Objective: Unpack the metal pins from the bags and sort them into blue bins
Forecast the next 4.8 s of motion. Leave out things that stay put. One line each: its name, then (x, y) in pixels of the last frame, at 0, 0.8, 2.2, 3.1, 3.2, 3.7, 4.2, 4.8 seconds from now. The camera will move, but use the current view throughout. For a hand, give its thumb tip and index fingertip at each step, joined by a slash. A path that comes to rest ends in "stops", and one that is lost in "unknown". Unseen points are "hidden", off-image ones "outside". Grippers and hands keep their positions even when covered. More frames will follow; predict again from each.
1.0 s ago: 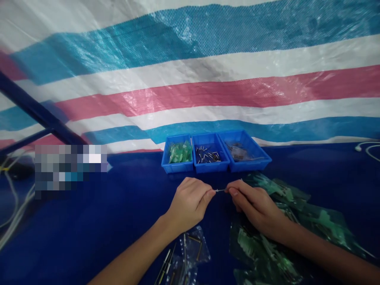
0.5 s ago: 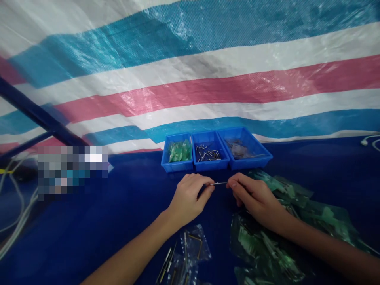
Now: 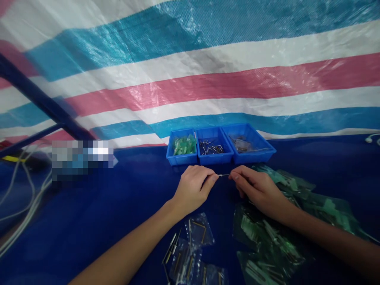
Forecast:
left hand: (217, 174)/(216, 178) (217, 177)/(218, 180) (222, 179)/(218, 184) (221, 178)/(217, 185) (223, 179)/(219, 183) (223, 180)/(219, 183) (225, 183)/(221, 184) (212, 149)/(212, 151)
right hand: (231, 173)/(230, 183) (233, 172)/(231, 182) (229, 178)/(230, 188) (230, 177)/(236, 191) (230, 176)/(240, 194) (230, 177)/(240, 196) (230, 177)/(234, 189) (234, 173)/(228, 182)

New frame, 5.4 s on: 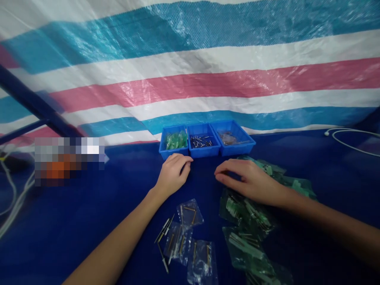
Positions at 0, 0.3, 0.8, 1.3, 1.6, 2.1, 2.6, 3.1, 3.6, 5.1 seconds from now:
small clear bag of brass-colored pins: (189, 214) (185, 215) (213, 163) (213, 167) (215, 168) (214, 163) (213, 162) (214, 165) (216, 162) (214, 166)
left hand: (189, 163)/(195, 164) (188, 162)/(194, 163) (209, 159)/(213, 155) (207, 164)/(213, 164) (205, 164)/(215, 163) (210, 162)/(214, 160) (215, 167)/(214, 168) (211, 163)/(215, 157) (212, 161)/(213, 164) (213, 172)/(221, 162)
right hand: (215, 178)/(214, 181) (194, 237)/(180, 226) (215, 159)/(213, 162) (214, 163)/(210, 155) (219, 162)/(216, 162) (217, 166)/(215, 162) (216, 163)/(218, 172) (218, 158)/(224, 172) (220, 158)/(216, 168) (218, 160)/(220, 171)

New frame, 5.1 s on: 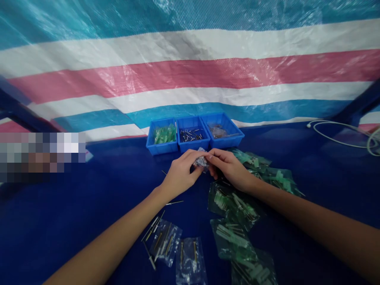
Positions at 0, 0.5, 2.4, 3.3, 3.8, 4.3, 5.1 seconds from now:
small clear bag of brass-colored pins: (202, 161) (202, 157) (216, 133) stops
green plastic bag of metal pins: (230, 237) (230, 237) hidden (208, 167) (207, 163) (204, 158) (205, 154)
green plastic bag of white-tipped pins: (254, 268) (254, 268) hidden (199, 200) stops
left hand: (201, 167)/(209, 156) (201, 158)/(200, 163) (201, 169)/(208, 168) (202, 163)/(202, 154) (193, 164)/(205, 159) (202, 160)/(201, 157) (198, 159)/(195, 146)

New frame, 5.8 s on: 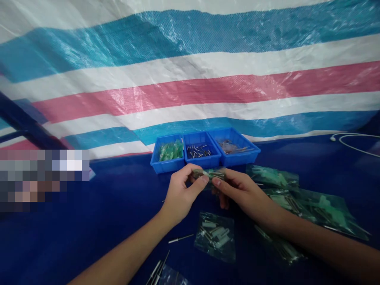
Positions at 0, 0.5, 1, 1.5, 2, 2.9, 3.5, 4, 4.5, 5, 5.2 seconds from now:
green plastic bag of metal pins: (210, 177) (211, 176) (211, 176) (210, 178) (211, 172) (208, 175) (167, 149) (171, 150) stops
green plastic bag of white-tipped pins: (215, 236) (215, 236) (215, 236) (215, 236) (215, 236) (215, 236) (215, 236) (217, 232) (214, 195) (211, 187) (212, 186)
left hand: (208, 175)/(205, 179) (213, 174)/(209, 182) (213, 175)/(207, 176) (204, 174)/(203, 174) (208, 173)/(204, 186) (213, 178)/(211, 176) (167, 146)/(165, 151) (227, 255)/(228, 201) (217, 201)/(217, 208) (211, 179)/(208, 172) (212, 185)/(207, 172)
right hand: (210, 178)/(215, 191) (213, 178)/(216, 191) (215, 177)/(225, 190) (225, 189)/(208, 172) (220, 178)/(231, 191) (220, 180)/(212, 172) (221, 180)/(210, 176) (230, 178)/(221, 178) (226, 176)/(221, 182) (212, 185)/(220, 200) (212, 185)/(220, 199)

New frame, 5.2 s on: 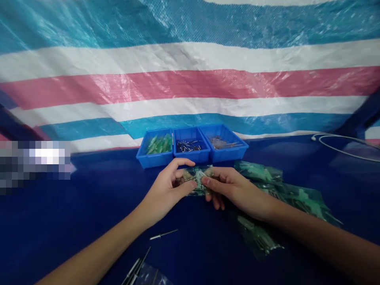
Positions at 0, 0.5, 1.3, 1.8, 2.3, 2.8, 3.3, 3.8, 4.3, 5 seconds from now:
green plastic bag of white-tipped pins: (198, 180) (193, 178) (202, 172) (202, 173) (199, 172) (197, 172) (204, 178) (199, 170) (203, 179) (198, 171)
left hand: (197, 179)/(194, 166) (190, 170)/(189, 164) (187, 174)/(193, 171) (195, 176)/(196, 174) (188, 179)/(193, 161) (191, 172)/(188, 187) (193, 179)/(200, 169) (192, 174)/(194, 184) (194, 180)/(199, 177) (189, 169)/(189, 177)
right hand: (197, 179)/(205, 194) (204, 187)/(191, 175) (206, 171)/(200, 159) (211, 163)/(201, 174) (204, 167)/(213, 187) (201, 174)/(207, 179) (207, 167)/(217, 184) (205, 170)/(209, 178) (207, 166)/(214, 182) (201, 177)/(209, 189)

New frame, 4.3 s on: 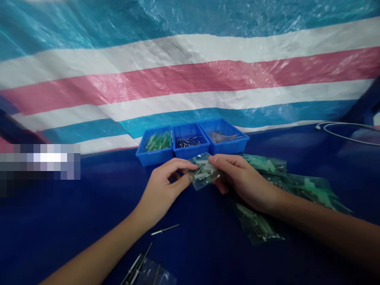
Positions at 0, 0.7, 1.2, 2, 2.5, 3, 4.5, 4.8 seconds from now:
green plastic bag of white-tipped pins: (202, 171) (197, 164) (203, 169) (199, 159) (196, 162) (200, 173) (158, 142) (158, 142)
left hand: (193, 173)/(199, 169) (187, 162)/(188, 170) (192, 173)/(199, 163) (182, 166)/(187, 147) (187, 163)/(191, 166) (190, 173)/(199, 159) (149, 149)/(153, 145) (150, 153)/(156, 150)
right hand: (205, 157)/(213, 174) (200, 169)/(208, 181) (205, 157)/(210, 175) (205, 157)/(210, 178) (199, 172)/(198, 164) (204, 160)/(215, 177) (222, 145)/(217, 163) (228, 145)/(236, 156)

